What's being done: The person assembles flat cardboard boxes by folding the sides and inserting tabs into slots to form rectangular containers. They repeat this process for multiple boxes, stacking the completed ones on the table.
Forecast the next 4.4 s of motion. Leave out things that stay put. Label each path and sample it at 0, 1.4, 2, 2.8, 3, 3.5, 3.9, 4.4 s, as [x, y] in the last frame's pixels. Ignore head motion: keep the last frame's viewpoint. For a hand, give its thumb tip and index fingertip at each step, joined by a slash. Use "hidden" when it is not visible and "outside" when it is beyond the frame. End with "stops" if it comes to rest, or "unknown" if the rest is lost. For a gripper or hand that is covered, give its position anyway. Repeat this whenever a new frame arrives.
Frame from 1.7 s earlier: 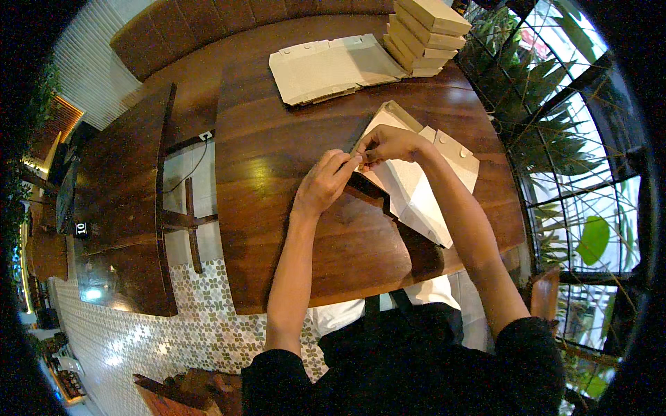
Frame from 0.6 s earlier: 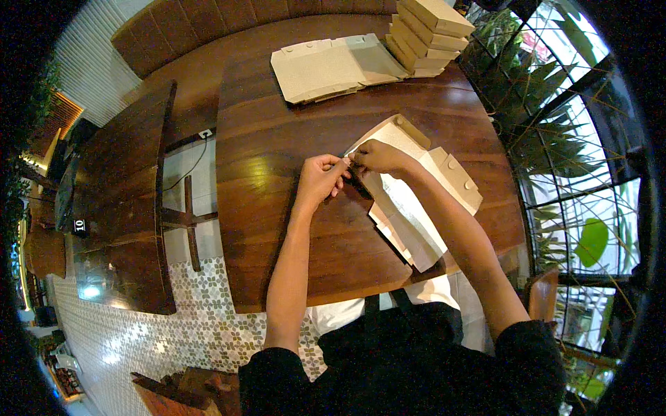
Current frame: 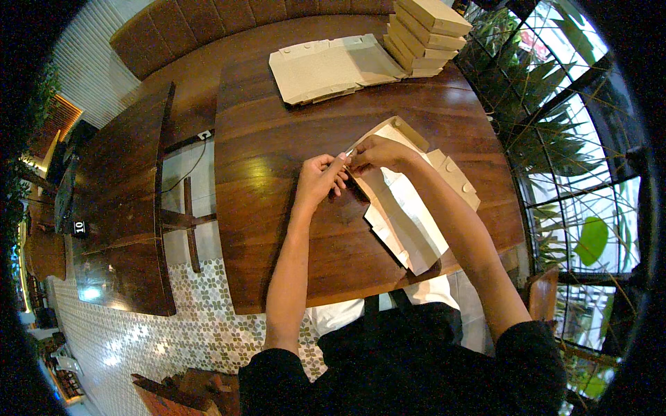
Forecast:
brown cardboard box with hinged lid: [410, 194] [390, 192] [383, 164] [357, 180] [364, 198] [357, 201] [371, 198] [373, 200]
left hand: [343, 158]/[345, 166] [327, 161]/[317, 171] [359, 206]/[356, 202] [378, 244]/[378, 224] [387, 186]/[383, 173] [358, 117]/[357, 128] [370, 141]/[360, 135] [384, 142]/[377, 143]
right hand: [346, 163]/[351, 169] [464, 193]/[469, 190] [407, 122]/[409, 104] [432, 145]/[433, 135] [398, 149]/[399, 139] [379, 143]/[379, 140] [391, 132]/[386, 136] [389, 133]/[385, 138]

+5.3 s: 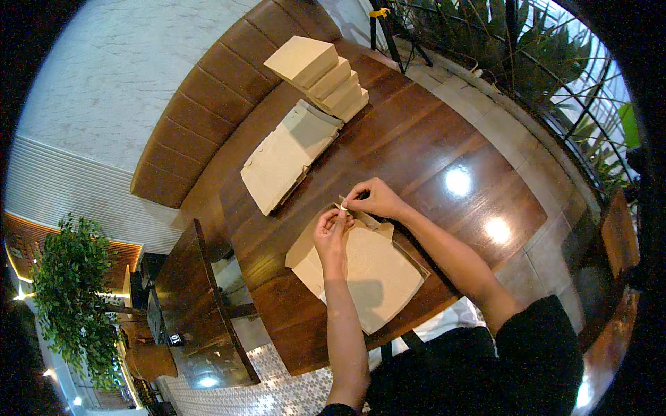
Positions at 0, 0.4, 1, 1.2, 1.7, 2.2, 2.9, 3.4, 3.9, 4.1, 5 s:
brown cardboard box with hinged lid: [357, 265] [358, 266] [356, 262] [353, 257] [350, 257] [349, 257] [345, 258] [326, 241] [322, 250] stops
left hand: [341, 212]/[341, 209] [340, 209]/[342, 208] [340, 207]/[340, 206] [342, 204]/[341, 202] [341, 204]/[339, 202] [341, 202]/[337, 199] [392, 228]/[378, 242] [354, 232]/[356, 234] [343, 233]/[345, 232] stops
right hand: [346, 206]/[348, 204] [348, 205]/[350, 203] [347, 202]/[348, 204] [348, 201]/[350, 203] [349, 199]/[353, 200] [347, 203]/[348, 203] [362, 215]/[370, 210] [359, 219]/[358, 214] [354, 230]/[351, 224] stops

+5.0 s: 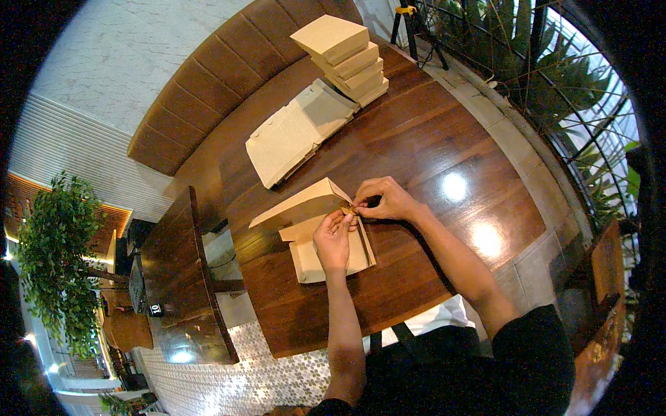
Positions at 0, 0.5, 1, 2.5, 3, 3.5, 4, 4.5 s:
brown cardboard box with hinged lid: [321, 230] [318, 230] [321, 227] [383, 199] [376, 187] [374, 184] stops
left hand: [349, 214]/[345, 210] [349, 214]/[347, 212] [365, 222]/[351, 206] [334, 231]/[327, 224] [326, 215]/[322, 213] [332, 214]/[327, 209] stops
right hand: [359, 211]/[358, 204] [358, 213]/[355, 206] [358, 210]/[359, 204] [333, 223]/[342, 213] [340, 214]/[342, 209] [341, 213]/[342, 204] stops

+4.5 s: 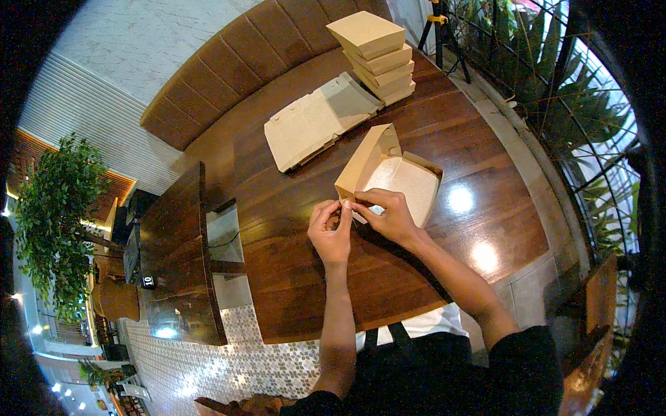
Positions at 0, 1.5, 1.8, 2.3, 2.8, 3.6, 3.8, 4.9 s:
brown cardboard box with hinged lid: [389, 180] [385, 178] [393, 181] [396, 183] [388, 181] [388, 206] [386, 207] [396, 201]
left hand: [347, 203]/[341, 202] [347, 207]/[342, 202] [350, 206]/[345, 204] [353, 210]/[347, 204] [351, 206]/[342, 197] [334, 207]/[330, 199] [330, 207]/[328, 205] [353, 220]/[343, 204]

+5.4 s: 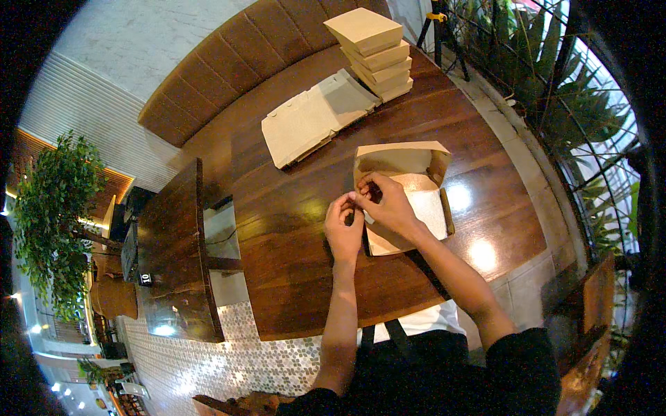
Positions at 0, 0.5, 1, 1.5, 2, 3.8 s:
brown cardboard box with hinged lid: [402, 194] [397, 193] [395, 194] [387, 193] [389, 192] [342, 214]
left hand: [360, 210]/[349, 193] [351, 199]/[347, 196] [348, 200]/[345, 198] [347, 199]/[341, 198] [348, 205]/[339, 201] [305, 212]/[302, 216]
right hand: [355, 196]/[363, 188] [359, 203]/[363, 195] [355, 210]/[361, 189] [356, 199]/[355, 189] [357, 196]/[356, 194] [385, 164]/[383, 151]

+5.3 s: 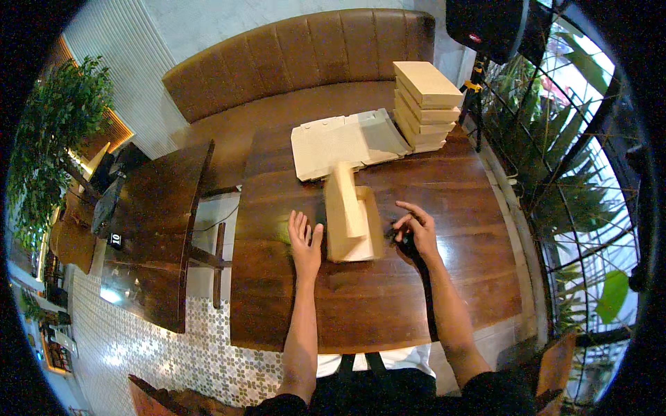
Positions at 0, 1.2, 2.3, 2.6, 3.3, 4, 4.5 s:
brown cardboard box with hinged lid: [350, 216] [350, 238] [372, 217] [370, 224] [358, 237] [354, 234] [349, 231]
left hand: [321, 227]/[297, 211] [315, 235]/[313, 229] [352, 259]/[330, 218] [351, 258]/[331, 222] [337, 252]/[311, 218] [332, 238]/[316, 219] [322, 232]/[315, 226]
right hand: [406, 220]/[399, 205] [385, 233]/[385, 219] [402, 215]/[406, 197] [400, 223]/[401, 201] [401, 246]/[388, 224] [391, 266]/[377, 224] [373, 279]/[372, 215]

